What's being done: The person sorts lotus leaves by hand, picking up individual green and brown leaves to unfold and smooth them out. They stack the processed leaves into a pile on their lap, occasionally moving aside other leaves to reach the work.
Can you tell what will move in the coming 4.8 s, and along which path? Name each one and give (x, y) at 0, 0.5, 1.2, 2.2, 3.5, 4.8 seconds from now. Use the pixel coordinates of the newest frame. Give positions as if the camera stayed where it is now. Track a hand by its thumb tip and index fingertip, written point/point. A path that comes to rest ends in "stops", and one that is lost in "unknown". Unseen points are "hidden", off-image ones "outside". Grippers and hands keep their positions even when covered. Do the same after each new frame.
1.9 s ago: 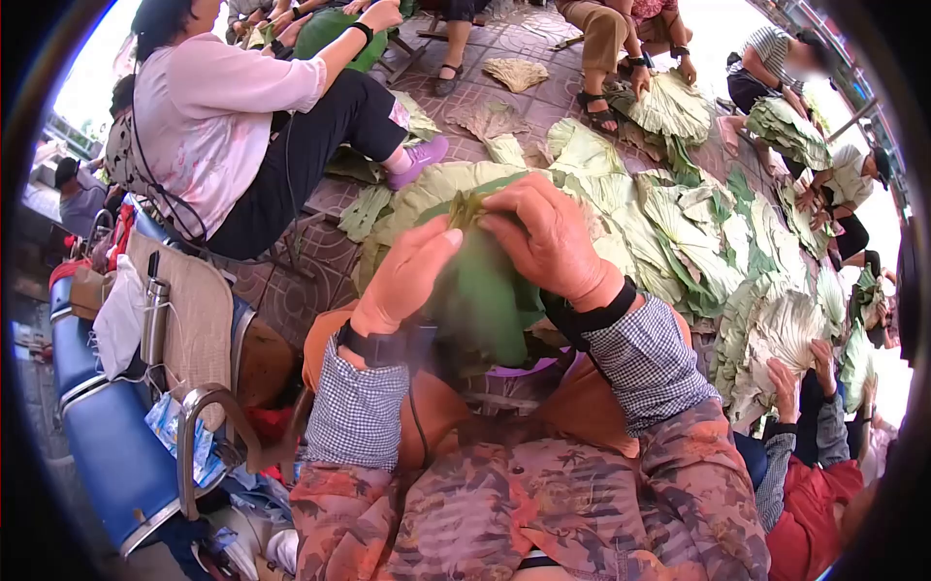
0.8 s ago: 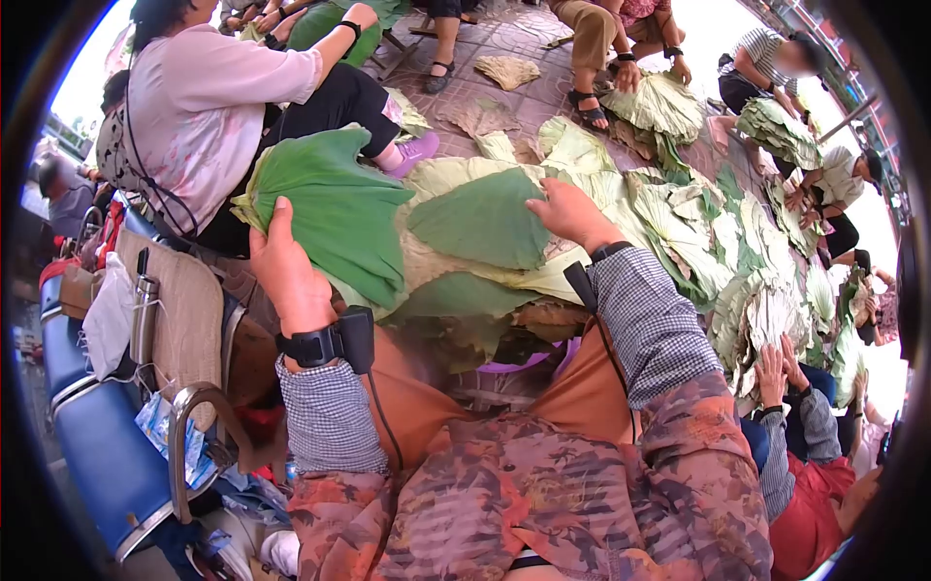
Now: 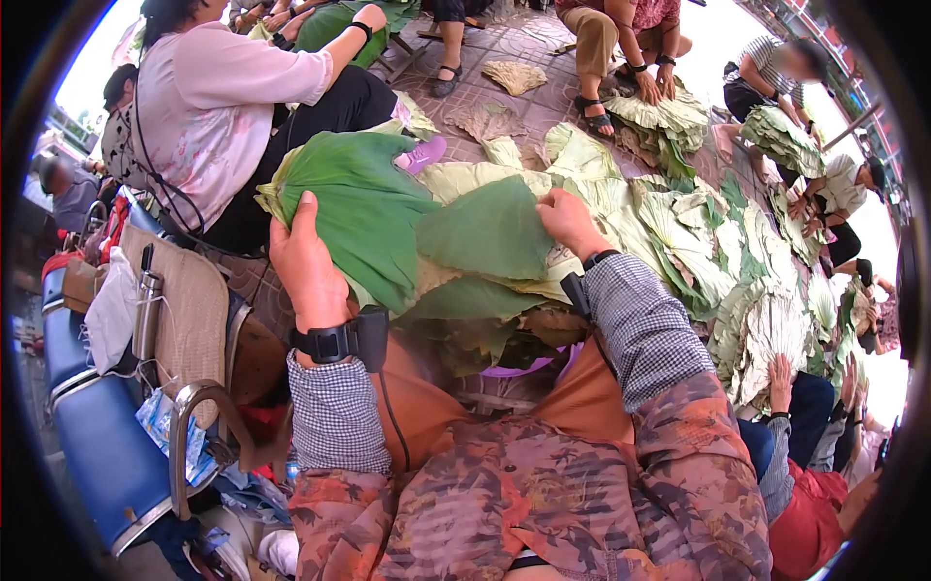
bundle of folded lotus leaves: (349, 208) (351, 212) (357, 211) (373, 211) (370, 191) (353, 220)
small dark green lotus leaf: (486, 229) (483, 239) (485, 238) (501, 240) (403, 149) hidden
dried brown lotus leaf: hidden hidden hidden hidden (507, 250) (584, 181)
left hand: (305, 192)/(301, 182) (310, 193)/(305, 181) (315, 195)/(314, 183) (333, 193)/(328, 177) (303, 193)/(284, 183) (280, 208)/(268, 203)
right hand: (533, 211)/(543, 204) (525, 224)/(538, 221) (529, 222)/(540, 220) (538, 169)/(526, 176) (555, 190)/(549, 181) (626, 150)/(615, 166)

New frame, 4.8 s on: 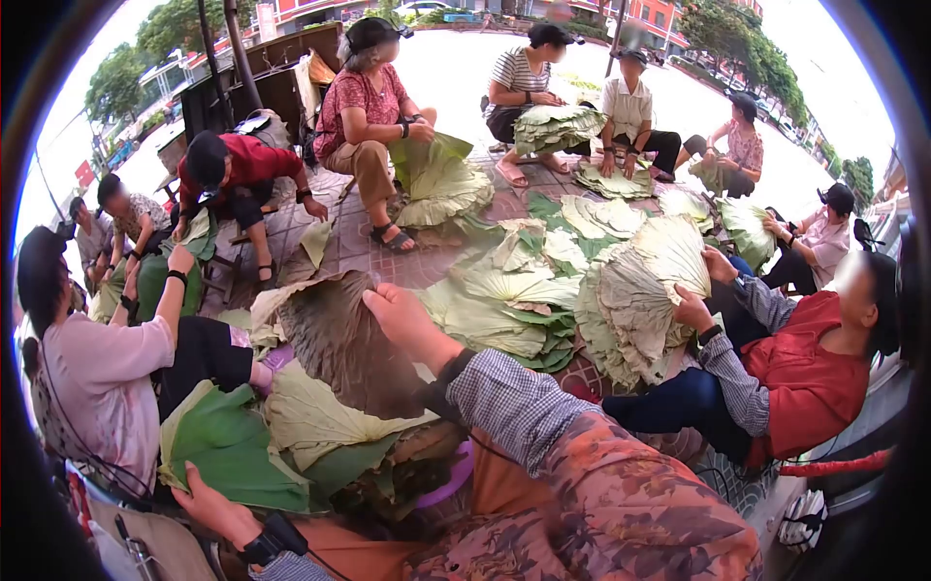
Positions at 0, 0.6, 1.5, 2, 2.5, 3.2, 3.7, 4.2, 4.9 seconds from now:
bundle of folded lotus leaves: (233, 450) (306, 431) (283, 431) (298, 415) (264, 407) (246, 447) (238, 447) (216, 450) (262, 382)
dried brown lotus leaf: (346, 341) (282, 336) (282, 320) (268, 327) (253, 384) (218, 438) (217, 436) (207, 441) hidden
pale green lotus leaf: (332, 417) (332, 417) (332, 417) (332, 417) (332, 417) (358, 379) (356, 379) (345, 318) (316, 405)
left hand: (183, 462)/(176, 460) (282, 407)/(264, 399) (238, 412)/(233, 411) (296, 412)/(269, 398) (219, 428)/(215, 419) (178, 465)/(186, 462) (180, 462)/(186, 460) (180, 464)/(185, 468) (306, 405)/(271, 386)
right hand: (363, 294)/(366, 309) (303, 419)/(286, 383) (314, 407)/(292, 375) (311, 432)/(283, 379) (308, 408)/(288, 374) (371, 450)/(358, 424) (372, 441)/(368, 427) (376, 280)/(373, 275) (303, 386)/(288, 370)

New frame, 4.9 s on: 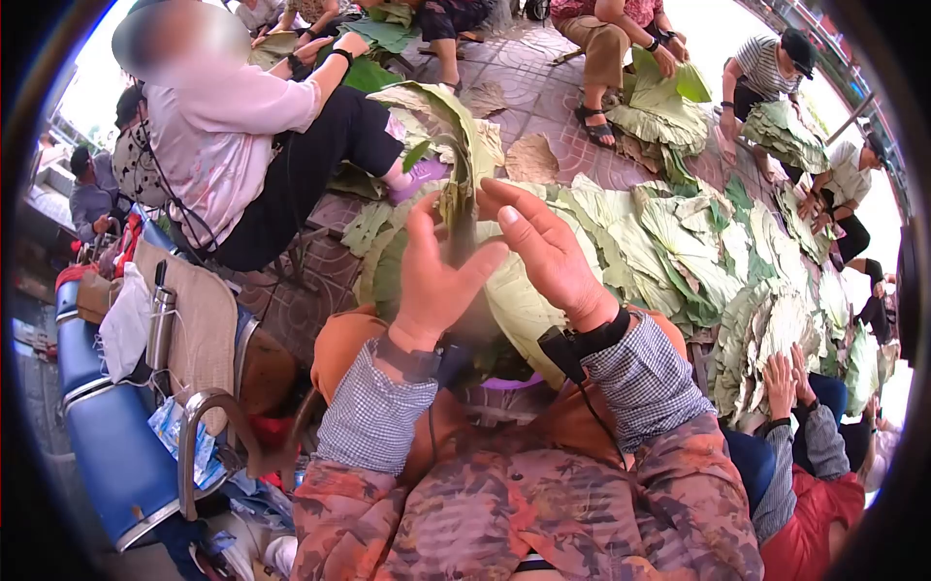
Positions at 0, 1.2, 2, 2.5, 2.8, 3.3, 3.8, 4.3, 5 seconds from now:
bundle of folded lotus leaves: (451, 182) (313, 254) (460, 197) (317, 245) (326, 260) (319, 239) (430, 159) (437, 182) (390, 255)
pale green lotus leaf: (487, 240) (322, 247) hidden hidden hidden hidden hidden hidden hidden
pale green lotus leaf: hidden (473, 230) (478, 205) (324, 231) (332, 250) (327, 231) hidden hidden hidden
green lotus leaf with pale underside: hidden (480, 296) (480, 296) (480, 296) (489, 255) (570, 150) (493, 165) (480, 174) (405, 219)
left hand: (493, 236)/(456, 192) (257, 248)/(250, 237) (469, 233)/(439, 196) (268, 242)/(259, 229) (264, 246)/(255, 235) (270, 239)/(261, 229) (458, 243)/(425, 209) (485, 249)/(432, 211) (316, 219)/(318, 205)
right hand: (504, 212)/(486, 185) (524, 226)/(524, 224) (489, 229)/(472, 203) (504, 337)/(479, 295) (489, 300)/(483, 279) (635, 170)/(617, 156) (475, 245)/(480, 192) (484, 270)/(468, 209) (519, 222)/(514, 187)

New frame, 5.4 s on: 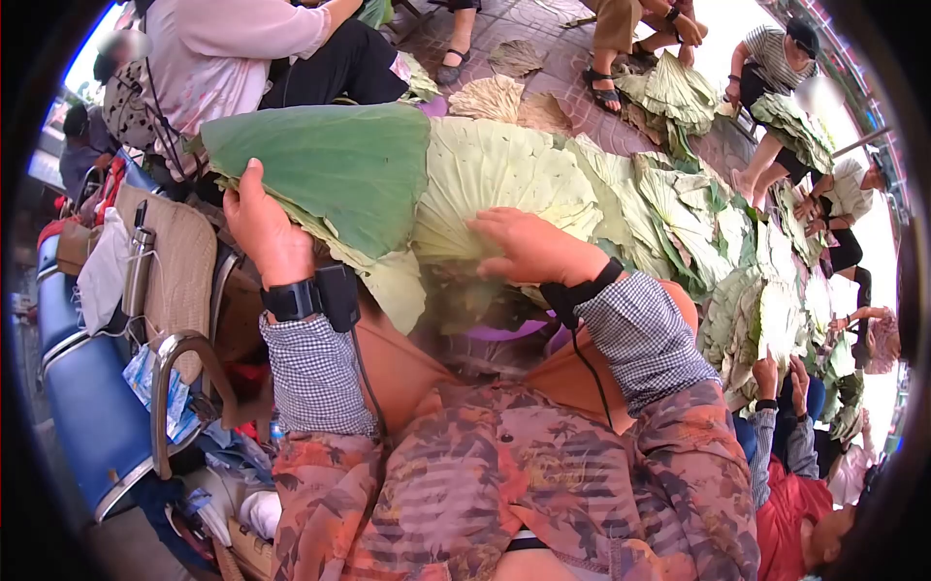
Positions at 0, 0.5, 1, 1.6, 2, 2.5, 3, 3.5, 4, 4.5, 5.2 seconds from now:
bundle of folded lotus leaves: (332, 196) (303, 185) (395, 156) (470, 126) (547, 174) (679, 149) (528, 119) (505, 197) (481, 192) (487, 199) (487, 199)
green lotus leaf with pale underside: (337, 167) (303, 164) (395, 134) hidden hidden hidden hidden hidden hidden hidden hidden
ribbed green lotus leaf with pale underside: (502, 182) (488, 150) (511, 118) (499, 63) hidden hidden hidden hidden hidden hidden hidden
left hand: (253, 161)/(250, 152) (224, 177)/(220, 174) (372, 142)/(356, 127) (522, 225)/(505, 135) (425, 174)/(421, 135) (473, 262)/(475, 224) (470, 313)/(479, 273) (469, 319)/(479, 281) (463, 305)/(468, 274) (399, 266)/(399, 255) (434, 304)/(441, 301)
right hand: (486, 269)/(473, 228) (572, 129)/(563, 139) (564, 115)/(546, 112) (505, 155)/(516, 119) (616, 97)/(602, 94) (738, 82)/(727, 78) (623, 22)/(595, 19) (522, 126)/(524, 113) (467, 222)/(470, 183) (472, 259)/(483, 207) (496, 261)/(492, 245)

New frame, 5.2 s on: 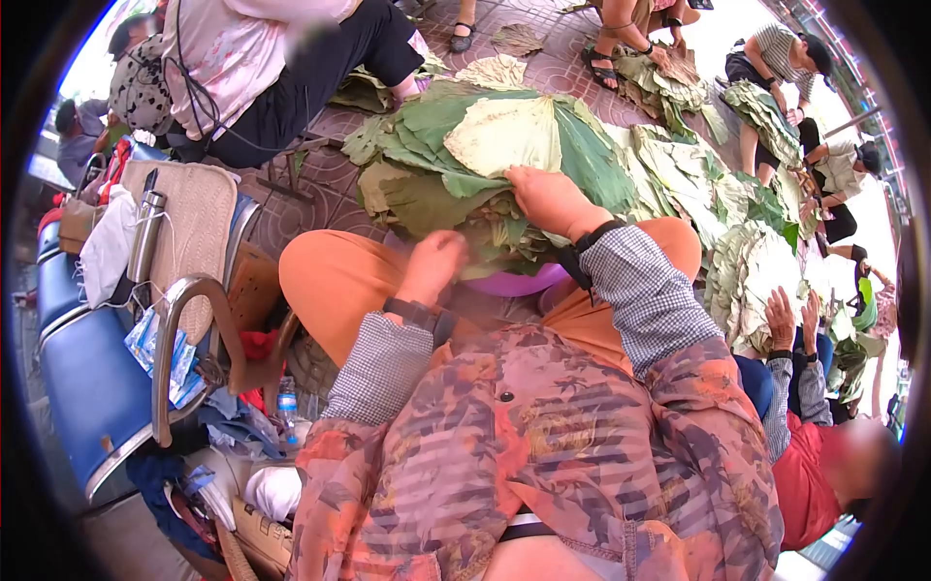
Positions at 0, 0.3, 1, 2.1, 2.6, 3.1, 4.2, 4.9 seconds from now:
right hand: (519, 193)/(514, 179) (515, 205)/(510, 176) (561, 219)/(566, 185) (556, 222)/(559, 189) stops

